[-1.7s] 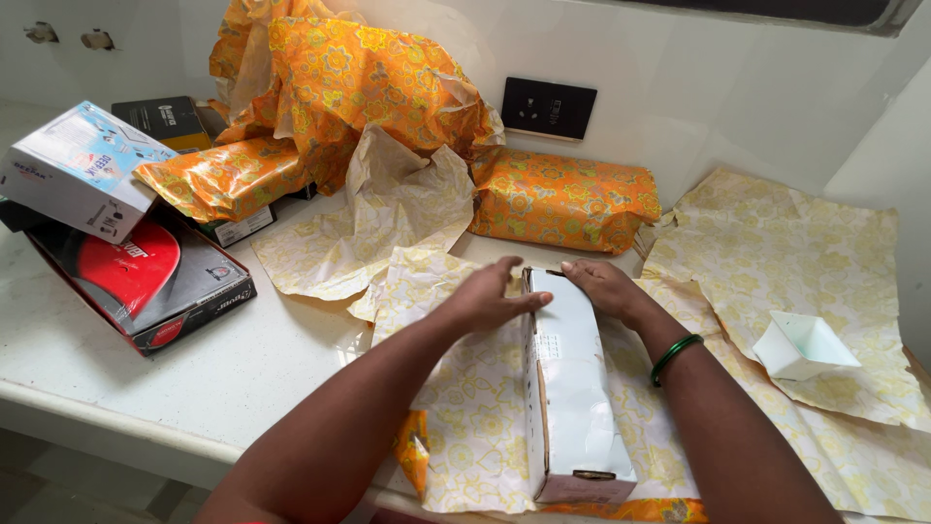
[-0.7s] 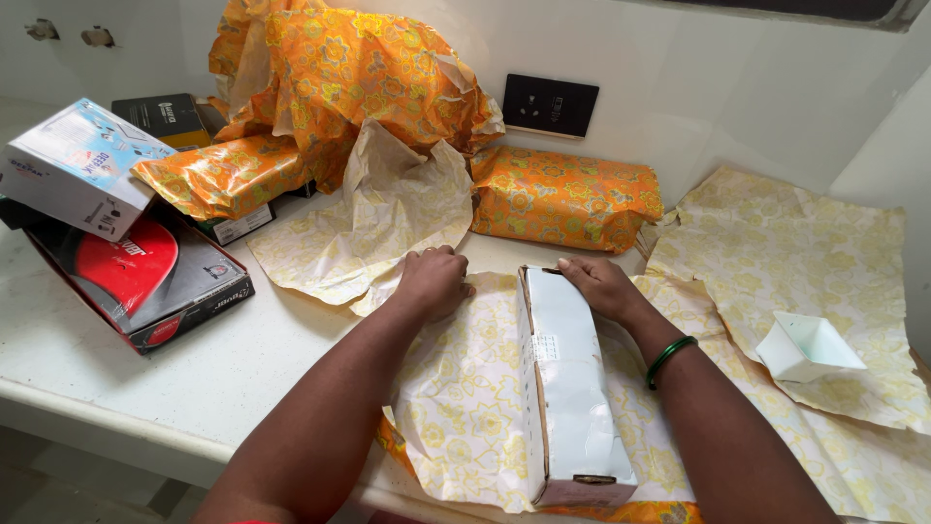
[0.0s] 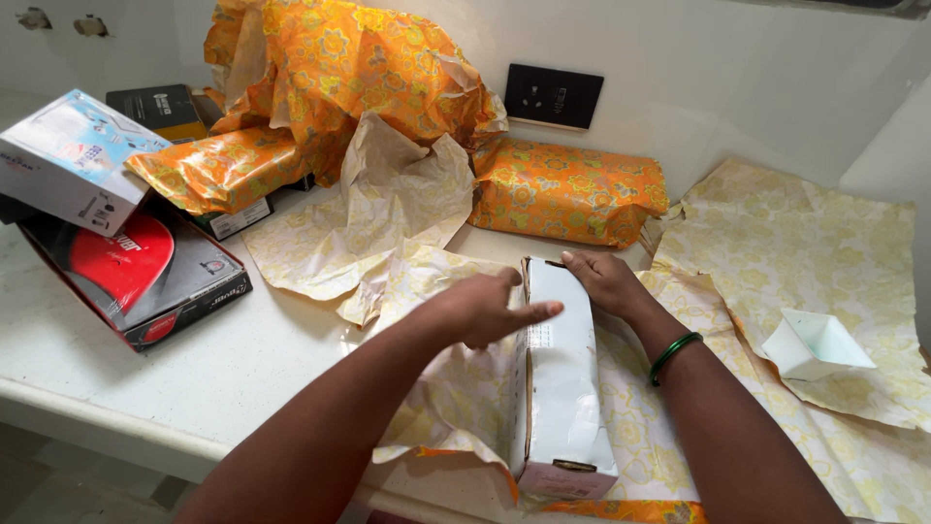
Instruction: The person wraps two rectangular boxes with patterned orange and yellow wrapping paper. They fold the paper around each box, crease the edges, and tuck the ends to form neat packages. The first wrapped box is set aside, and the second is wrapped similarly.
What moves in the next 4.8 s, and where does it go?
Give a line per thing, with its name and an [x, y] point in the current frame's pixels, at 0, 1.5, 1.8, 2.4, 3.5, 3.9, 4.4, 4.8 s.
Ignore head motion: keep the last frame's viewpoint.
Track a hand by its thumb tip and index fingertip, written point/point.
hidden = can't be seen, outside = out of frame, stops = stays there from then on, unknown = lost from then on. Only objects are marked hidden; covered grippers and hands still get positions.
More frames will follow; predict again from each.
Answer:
orange floral wrapping paper sheet: [463, 386] [463, 386] [463, 386] [463, 386] [449, 372] [441, 375] [464, 364] [443, 365]
left hand: [552, 312]/[508, 283] [550, 323]/[534, 273] [549, 322]/[543, 280] [550, 323]/[540, 282] [426, 271]/[385, 284] [408, 256]/[412, 251] [478, 221]/[483, 192] [458, 233]/[474, 239]
right hand: [566, 256]/[567, 274] [564, 252]/[570, 271] [564, 250]/[566, 274] [558, 255]/[558, 278] [542, 263]/[559, 271] stops

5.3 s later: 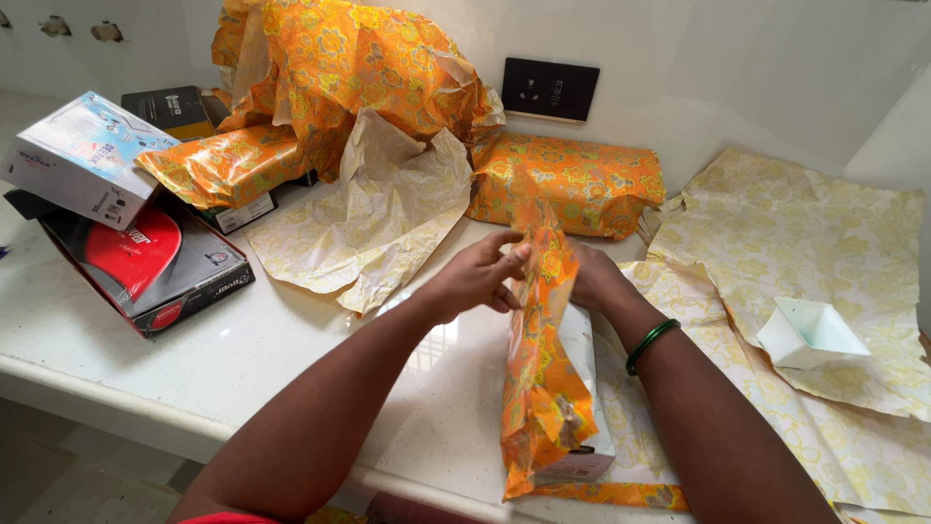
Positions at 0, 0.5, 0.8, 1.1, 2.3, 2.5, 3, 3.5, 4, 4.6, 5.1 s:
long white cardboard box: [582, 364] [562, 451] [559, 452] [554, 460] [554, 453] [552, 454] [554, 452] [553, 452] hidden hidden hidden
orange floral wrapping paper sheet: [541, 357] [570, 363] [582, 346] [577, 349] [578, 348] [578, 349] [579, 345] [581, 347] [559, 331] [562, 327] [567, 363]
left hand: [527, 253]/[523, 242] [599, 345]/[577, 257] [610, 386]/[590, 275] [603, 392]/[594, 293] [597, 385]/[588, 294] [598, 384]/[589, 286] [602, 383]/[584, 291] [609, 380]/[592, 313] [600, 469]/[626, 413] [602, 414]/[620, 354] [591, 297]/[573, 238]
right hand: [541, 274]/[546, 252] [577, 230]/[544, 229] [567, 227]/[540, 235] [574, 230]/[554, 251] [575, 280]/[543, 241] [578, 282]/[543, 240] [571, 252]/[556, 256] [576, 250]/[573, 251] [574, 252]/[562, 256] [571, 254]/[561, 253] [570, 251]/[557, 250]

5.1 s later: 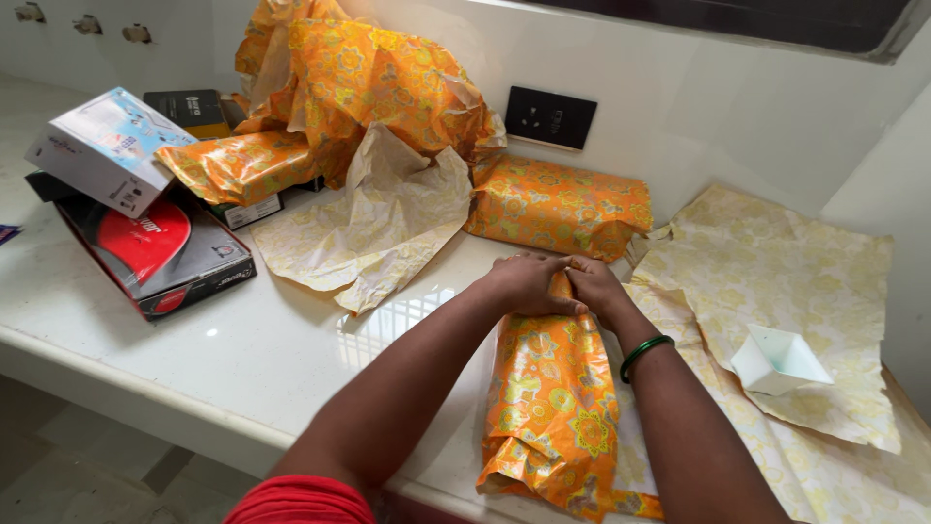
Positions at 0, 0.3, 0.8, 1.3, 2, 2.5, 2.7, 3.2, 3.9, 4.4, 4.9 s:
orange floral wrapping paper sheet: [556, 378] [553, 381] [555, 381] [551, 384] [553, 350] [550, 352] [546, 362] [551, 375] [549, 366] [539, 361] [532, 366]
left hand: [582, 316]/[568, 259] [579, 319]/[560, 265] [571, 312]/[553, 275] [565, 306]/[550, 278] [569, 300]/[556, 273] [575, 298]/[565, 270] [575, 296]/[565, 269] stops
right hand: [565, 271]/[553, 270] [563, 273]/[553, 271] [566, 291]/[560, 270] [564, 284]/[569, 267] [502, 489]/[478, 417] [487, 458]/[467, 398] [494, 463]/[472, 415] [504, 495]/[489, 467] [524, 468]/[519, 446] [540, 467]/[503, 363] [541, 466]/[504, 367]

